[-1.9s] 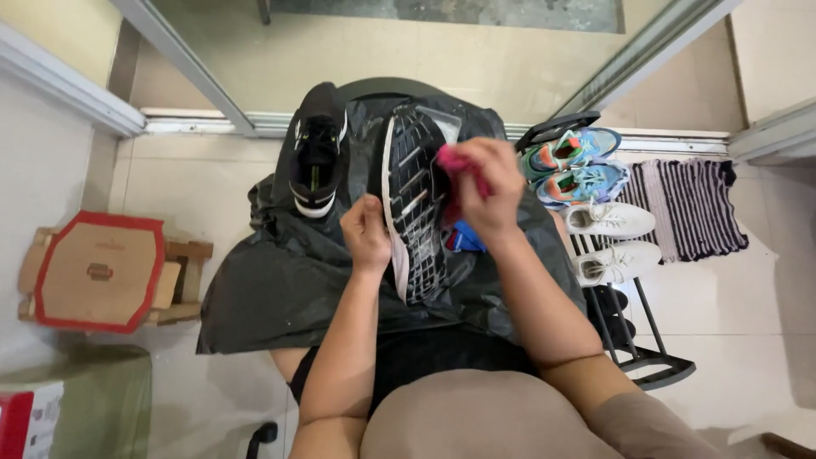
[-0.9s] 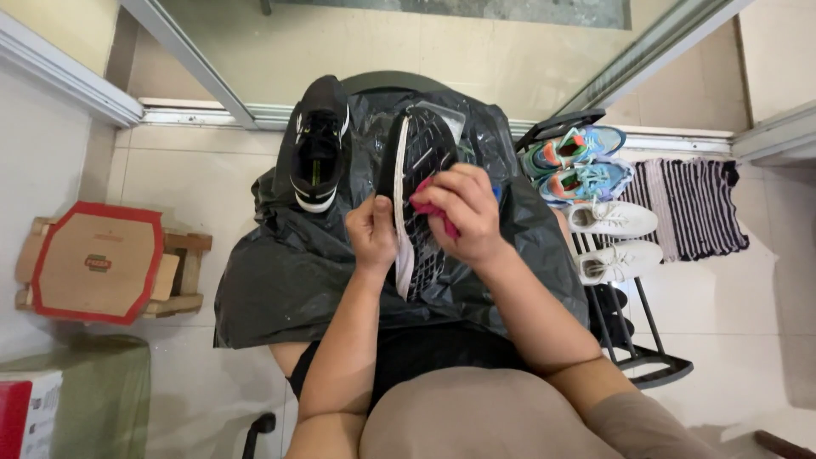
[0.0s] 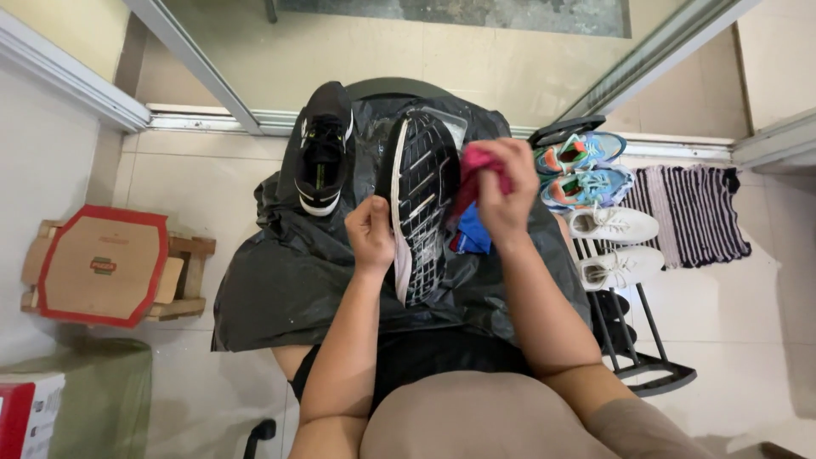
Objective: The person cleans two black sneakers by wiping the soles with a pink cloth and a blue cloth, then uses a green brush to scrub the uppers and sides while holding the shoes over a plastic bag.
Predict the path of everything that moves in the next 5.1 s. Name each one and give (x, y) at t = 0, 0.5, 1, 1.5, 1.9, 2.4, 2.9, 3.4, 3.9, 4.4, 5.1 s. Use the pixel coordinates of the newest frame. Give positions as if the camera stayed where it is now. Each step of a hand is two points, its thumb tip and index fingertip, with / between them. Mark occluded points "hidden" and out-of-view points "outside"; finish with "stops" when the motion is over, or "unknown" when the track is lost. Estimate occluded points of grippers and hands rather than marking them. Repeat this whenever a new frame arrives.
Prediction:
black sneaker with white stripes: (418, 207) (418, 203) (419, 206) (418, 203) (409, 201) (415, 202) (410, 199) (405, 188) (399, 194) (404, 182) (386, 175)
pink cloth: (477, 173) (439, 189) (441, 191) (473, 172) (430, 200) (450, 178) (438, 192) (432, 207) (433, 195) (446, 171) (433, 214)
left hand: (373, 199)/(388, 230) (370, 192)/(384, 225) (373, 195)/(388, 229) (368, 197)/(384, 226) (358, 193)/(379, 220) (371, 193)/(387, 220) (360, 190)/(379, 219) (353, 182)/(375, 211) (342, 183)/(371, 201) (352, 179)/(380, 195) (333, 174)/(364, 176)
right hand: (490, 160)/(474, 149) (425, 199)/(413, 191) (443, 188)/(435, 178) (483, 163)/(472, 147) (422, 211)/(415, 199) (456, 172)/(443, 167) (436, 191)/(425, 193) (407, 239)/(398, 242) (432, 196)/(424, 192) (447, 166)/(435, 153) (403, 259)/(393, 258)

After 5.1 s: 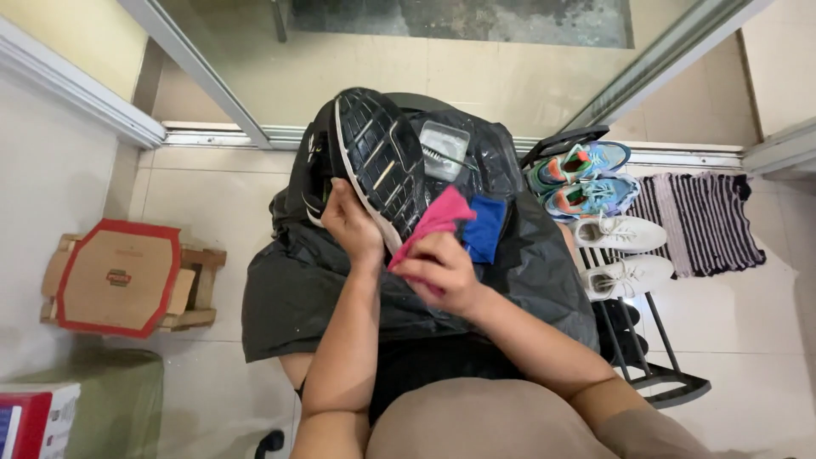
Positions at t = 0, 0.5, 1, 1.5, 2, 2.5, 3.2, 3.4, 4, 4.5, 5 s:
black sneaker with white stripes: (389, 189) (398, 189) (392, 180) (389, 179) (402, 193) (396, 187) (382, 169) (374, 173) (362, 169) (348, 169) (348, 169)
pink cloth: (433, 227) (422, 210) (434, 186) (418, 220) (427, 217) (417, 237) (434, 225) (431, 212) (438, 225) (429, 228) (423, 225)
left hand: (337, 188)/(367, 190) (345, 187)/(378, 193) (344, 189)/(374, 194) (335, 173)/(372, 180) (347, 163)/(371, 189) (338, 161)/(368, 175) (325, 158)/(358, 160) (313, 163)/(345, 160) (303, 164)/(335, 162) (291, 169)/(314, 159) (293, 170)/(321, 164)
right hand: (404, 270)/(395, 270) (426, 211)/(417, 199) (433, 187)/(430, 169) (406, 242)/(401, 237) (426, 226)/(422, 213) (415, 269)/(401, 246) (406, 271)/(397, 253) (432, 223)/(428, 212) (415, 275)/(407, 263) (421, 247)/(418, 239) (414, 227)/(412, 214)

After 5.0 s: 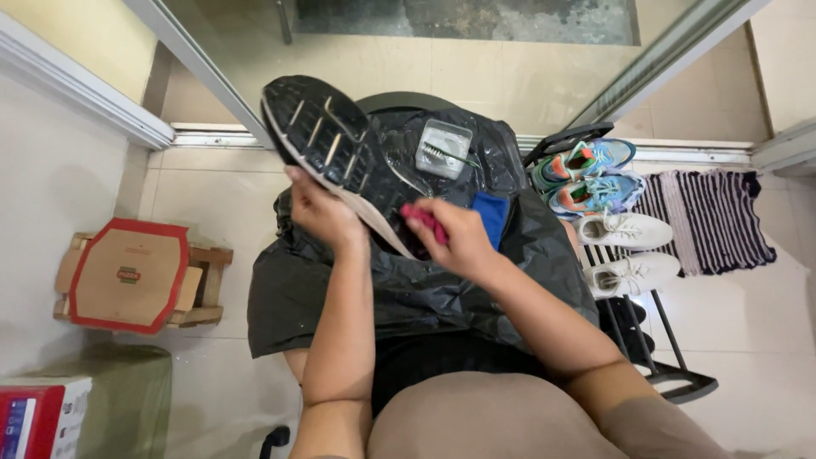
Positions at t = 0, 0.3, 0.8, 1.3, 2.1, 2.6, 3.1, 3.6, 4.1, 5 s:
black sneaker with white stripes: (349, 167) (349, 164) (338, 162) (343, 161) (350, 176) (339, 162) (341, 171) (342, 171) (388, 184) (344, 200)
pink cloth: (425, 222) (420, 224) (415, 229) (414, 222) (399, 232) (427, 198) (434, 201) (420, 194) (411, 135) (473, 164)
left hand: (296, 168)/(324, 162) (293, 170)/(320, 165) (282, 170)/(310, 160) (290, 174)/(315, 164) (292, 171)/(316, 160) (283, 169)/(299, 157) (275, 162)/(298, 159) (292, 167)/(296, 156) (335, 167)/(363, 163) (290, 167)/(298, 180)
right hand: (415, 224)/(413, 211) (406, 228)/(406, 214) (405, 234)/(405, 222) (401, 223)/(401, 214) (391, 239)/(389, 233) (402, 249)/(398, 246) (435, 221)/(432, 220) (397, 187)/(395, 182) (396, 124)/(398, 125) (513, 125)/(518, 128)

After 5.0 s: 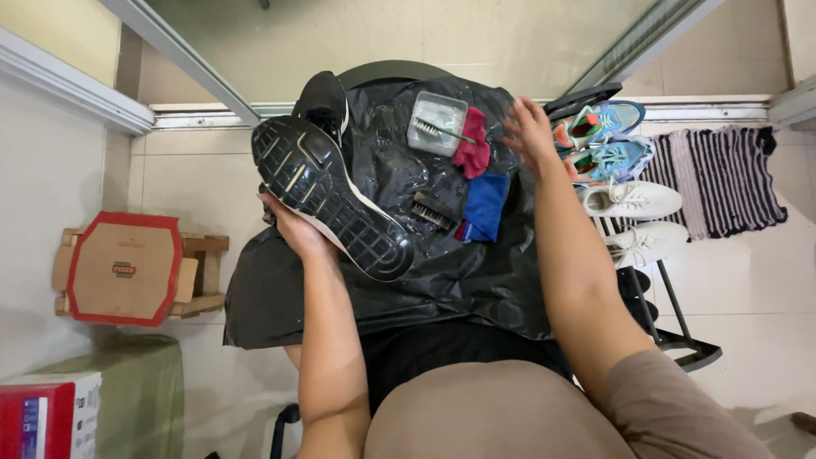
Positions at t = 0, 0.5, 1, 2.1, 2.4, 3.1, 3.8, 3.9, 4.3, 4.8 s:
black sneaker with white stripes: (331, 200) (356, 196) (404, 166) (407, 184) (403, 178) (353, 182) (340, 169) (350, 168) (371, 160) (392, 173)
blue cloth with red side: (483, 208) (483, 211) (403, 225) (447, 168) (461, 151) (413, 278) (385, 286) (398, 246) (416, 233) (449, 210)
left hand: (266, 173)/(280, 180) (293, 176)/(310, 171) (399, 154)/(399, 161) (355, 157)/(385, 158) (358, 167)/(380, 167) (288, 163)/(318, 148) (261, 148)/(276, 133) (301, 162)/(303, 142) (322, 168)/(324, 152) (383, 160)/(370, 156)
right hand: (515, 97)/(520, 98) (484, 199)/(495, 194) (405, 216)/(400, 175) (442, 128)/(423, 130) (471, 86)/(468, 78) (479, 182)/(464, 200) (448, 226)/(436, 183) (432, 222)/(450, 155) (462, 175)/(422, 178) (467, 143)/(473, 94)

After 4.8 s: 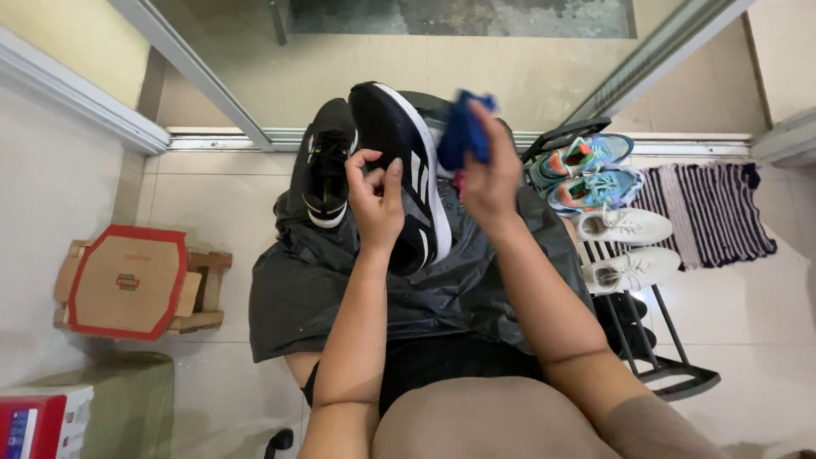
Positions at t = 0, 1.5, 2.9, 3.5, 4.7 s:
black sneaker with white stripes: (402, 176) (429, 164) (428, 176) (429, 173) (416, 171)
blue cloth with red side: (464, 130) (491, 175) (483, 101) (531, 128) (523, 93)
left hand: (394, 164)/(382, 160) (377, 177)/(374, 153) (401, 275)/(373, 188) (393, 273)/(365, 179) (364, 224)/(355, 198)
right hand: (469, 153)/(475, 107) (432, 219)/(478, 185) (487, 130)/(482, 93) (495, 132)/(545, 119) (526, 99)/(532, 71)

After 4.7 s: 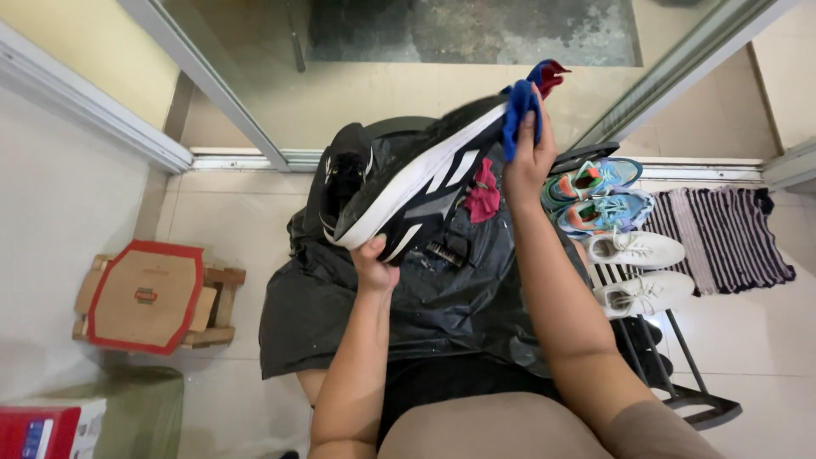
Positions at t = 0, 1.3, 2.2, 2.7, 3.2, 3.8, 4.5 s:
black sneaker with white stripes: (427, 181) (364, 163) (473, 155) (448, 164) (432, 166) (403, 183) (396, 193)
blue cloth with red side: (528, 108) (409, 267) (409, 258) (407, 203) (376, 235) (348, 239) (320, 250)
left hand: (377, 230)/(368, 206) (354, 241)/(388, 219) (400, 237)/(373, 206) (471, 253)/(476, 213) (392, 214)/(391, 215) (362, 230)/(357, 239) (344, 233)/(334, 251)
right hand: (531, 114)/(537, 88) (414, 285)/(408, 262) (461, 183)/(470, 190) (449, 192)/(440, 203) (418, 204)/(424, 210) (397, 213)/(402, 220) (383, 224)/(389, 229)

